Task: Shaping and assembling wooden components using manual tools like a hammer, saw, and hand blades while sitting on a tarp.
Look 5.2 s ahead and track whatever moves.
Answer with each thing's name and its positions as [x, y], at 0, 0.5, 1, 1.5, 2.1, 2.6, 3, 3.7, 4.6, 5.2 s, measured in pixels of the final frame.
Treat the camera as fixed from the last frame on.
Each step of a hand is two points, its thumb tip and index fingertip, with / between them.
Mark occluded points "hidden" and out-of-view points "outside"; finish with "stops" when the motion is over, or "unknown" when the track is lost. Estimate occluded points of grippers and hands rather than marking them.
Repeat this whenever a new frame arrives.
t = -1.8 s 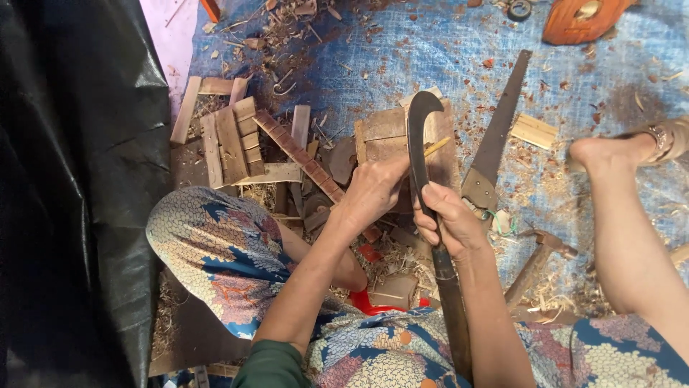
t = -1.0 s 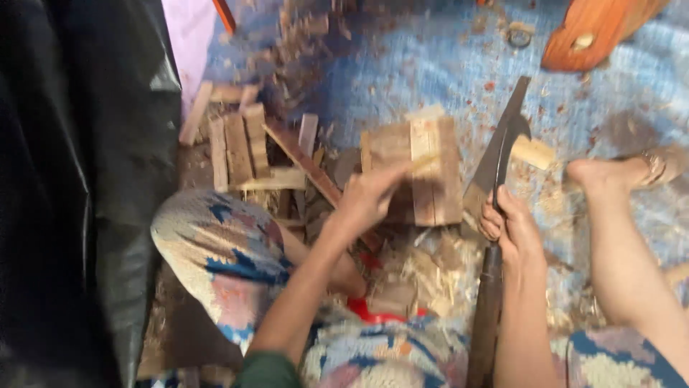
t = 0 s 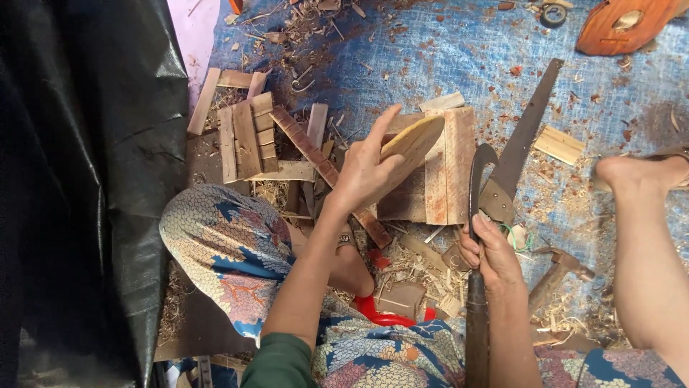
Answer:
round wooden disc: [401, 157] [405, 160] [398, 158] [405, 170] [411, 177] [419, 180] [420, 182] [420, 191] [417, 184] [413, 169]
curved billhook knife with wooden handle: [476, 265] [488, 266] [489, 262] [486, 263] [466, 263] [448, 267] [448, 262] [504, 261] [469, 256] [471, 261]
left hand: [398, 161]/[397, 106] [400, 162]/[411, 134] [388, 166]/[400, 137] [390, 175]/[403, 151] [406, 186]/[428, 167] [413, 189]/[435, 172] [415, 189]/[435, 176] [414, 199]/[436, 182] [417, 190]/[446, 171] [400, 175]/[416, 150]
right hand: [479, 215]/[467, 228] [494, 218]/[482, 230] [497, 215]/[484, 228] [493, 214]/[480, 227] [468, 214]/[454, 229] [441, 223]/[430, 241] [442, 216]/[431, 230] [521, 205]/[504, 218] [470, 207]/[458, 221] [473, 209]/[459, 227]

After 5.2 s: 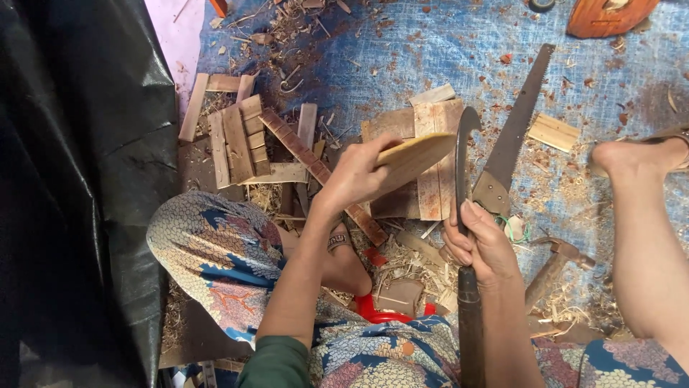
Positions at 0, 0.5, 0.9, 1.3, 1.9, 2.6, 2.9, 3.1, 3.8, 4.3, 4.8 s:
round wooden disc: [405, 164] [415, 165] [420, 167] [418, 182] [409, 230] [406, 183] [404, 188] [405, 191] [404, 197] [403, 197] [396, 186]
curved billhook knife with wooden handle: [466, 254] [459, 254] [447, 257] [443, 262] [431, 277] [431, 276] [439, 289] [446, 298] [440, 302] [442, 303] [454, 277]
left hand: [392, 170]/[407, 144] [398, 174]/[426, 149] [430, 174]/[429, 169] [419, 179]/[425, 175] [399, 200]/[414, 193] [393, 189]/[406, 187] [400, 189]/[421, 185] [401, 203]/[423, 174] [402, 211]/[431, 188] [402, 206]/[422, 201] [401, 188]/[425, 176]
right hand: [466, 201]/[454, 220] [457, 205]/[444, 222] [435, 209]/[425, 227] [429, 212]/[418, 229] [414, 230]/[401, 246] [415, 227]/[404, 246] [428, 242]/[415, 259] [435, 256]/[429, 271] [431, 259]/[424, 271] [431, 255]/[420, 264] [449, 226]/[437, 241]

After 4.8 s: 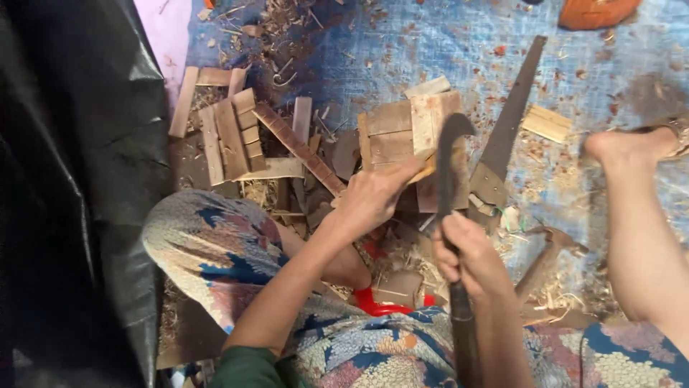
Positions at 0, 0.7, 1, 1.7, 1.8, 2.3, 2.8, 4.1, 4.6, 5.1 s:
round wooden disc: [396, 178] [401, 170] [400, 168] [402, 168] [401, 169] [406, 170] [402, 172] [421, 177] [418, 172] [428, 164]
curved billhook knife with wooden handle: [455, 267] [433, 264] [433, 260] [432, 262] [432, 260] [441, 255] [478, 249] [512, 256] stops
left hand: [401, 179]/[425, 167] [393, 178]/[412, 166] [390, 175]/[417, 155] [392, 176]/[417, 159] [393, 176]/[419, 158] [402, 174]/[425, 161] [401, 173]/[423, 158] [374, 162]/[379, 143] [365, 154]/[369, 141] [374, 158]/[375, 137]
right hand: [450, 217]/[437, 232] [419, 219]/[409, 238] [420, 215]/[411, 233] [419, 219]/[409, 236] [420, 216]/[410, 233] [430, 210]/[422, 227] [483, 194]/[473, 205] [530, 201]/[516, 215] [529, 201]/[514, 216] [506, 210]/[492, 192]

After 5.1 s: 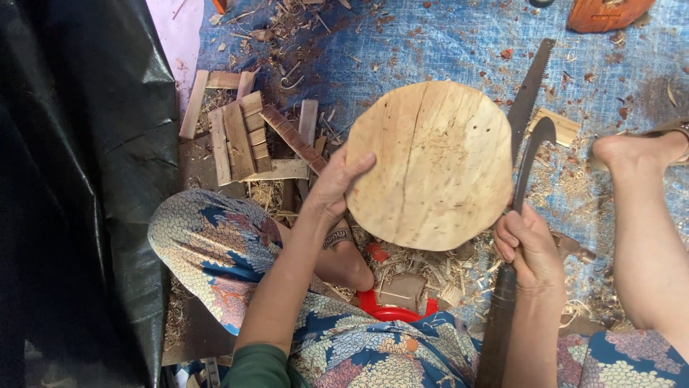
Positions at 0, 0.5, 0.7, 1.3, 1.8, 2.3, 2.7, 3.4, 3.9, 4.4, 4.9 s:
round wooden disc: [430, 165] [429, 171] [409, 165] [415, 177] [413, 174] [417, 177] [417, 176] [418, 179] [416, 180] stops
curved billhook knife with wooden handle: [509, 259] [508, 258] [506, 255] [468, 259] [468, 261] [456, 261] [454, 265] [455, 260] [482, 262] [453, 262] [457, 263]
left hand: [375, 159]/[376, 138] [378, 178]/[380, 152] [378, 174]/[377, 138] [415, 187]/[442, 142] [406, 178]/[437, 154] [411, 176]/[431, 177] [413, 177]/[422, 182] [421, 178]/[428, 184] [417, 176]/[446, 163] [410, 173]/[441, 159] [411, 172]/[448, 158]
right hand: [508, 212]/[495, 193] [506, 212]/[502, 203] [515, 200]/[494, 188] [466, 203]/[452, 211] [466, 207]/[453, 216] [447, 210]/[435, 221] [447, 212]/[436, 224] [448, 205]/[436, 219] [487, 203]/[475, 214] [450, 212]/[439, 226] [458, 212]/[444, 225]

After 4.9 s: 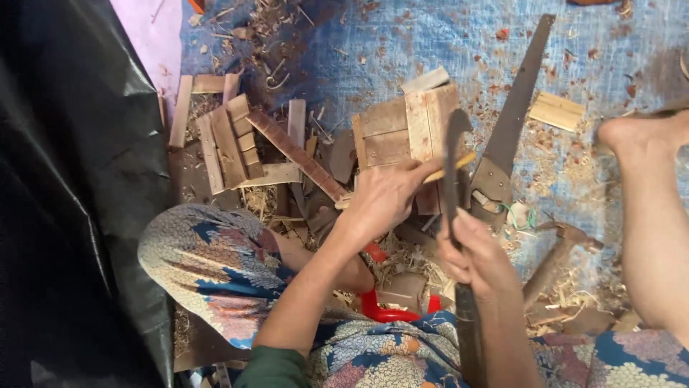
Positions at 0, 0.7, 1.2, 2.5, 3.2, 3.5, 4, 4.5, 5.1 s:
round wooden disc: [409, 181] [406, 179] [408, 178] [411, 166] stops
curved billhook knife with wooden handle: [461, 267] [466, 244] [454, 250] [570, 256] [565, 243] [567, 241] [552, 236] stops
small folded piece of sandpaper: [519, 214] [519, 214] [519, 214] [519, 214] [519, 214] [519, 214] [517, 219] [515, 222] [525, 173]
left hand: [407, 177]/[445, 159] [407, 178]/[443, 158] [407, 173]/[442, 154] [400, 168]/[427, 141] [397, 167]/[421, 135] [399, 158]/[422, 130] [405, 165]/[426, 136] [401, 168]/[423, 139] [401, 170]/[422, 145]
right hand: [459, 214]/[445, 228] [476, 208]/[463, 222] [455, 215]/[443, 232] [579, 192]/[573, 189] [567, 194]/[594, 157] [563, 208]/[590, 175] [510, 209]/[518, 210] [516, 212]/[513, 211] [541, 170]/[551, 163]

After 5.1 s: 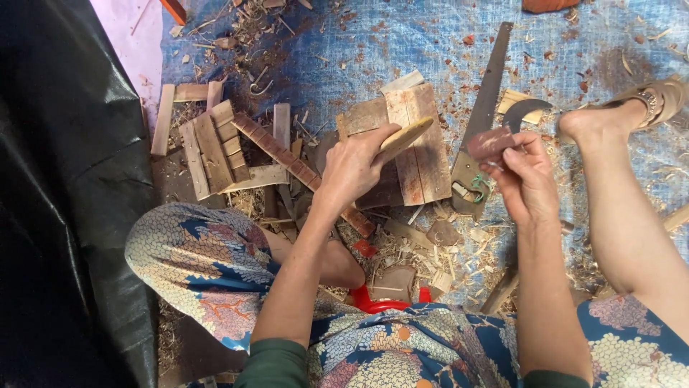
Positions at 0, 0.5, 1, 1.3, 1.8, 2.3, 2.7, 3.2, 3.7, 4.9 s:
round wooden disc: [388, 148] [384, 150] [387, 159] [387, 161] [384, 163] [382, 160] [378, 158] [385, 149] [376, 154] [388, 174]
small folded piece of sandpaper: [490, 143] [489, 163] [464, 171] [440, 158] [429, 149] [429, 148] [420, 143] [434, 113] [436, 114] [415, 137]
left hand: [379, 156]/[398, 131] [383, 156]/[397, 132] [393, 164]/[408, 138] [398, 165]/[411, 140] [395, 159]/[412, 138] [392, 155]/[412, 136] [390, 152]/[404, 133] [392, 151]/[406, 127] [372, 160]/[386, 127] [399, 172]/[402, 144]
right hand: [508, 149]/[516, 142] [492, 155]/[497, 144] [456, 153]/[465, 138] [445, 142]/[452, 138] [408, 150]/[421, 126] [440, 153]/[424, 132] [433, 145]/[411, 113] [440, 113]/[433, 88] [438, 111]/[435, 97] [420, 129]/[409, 111]

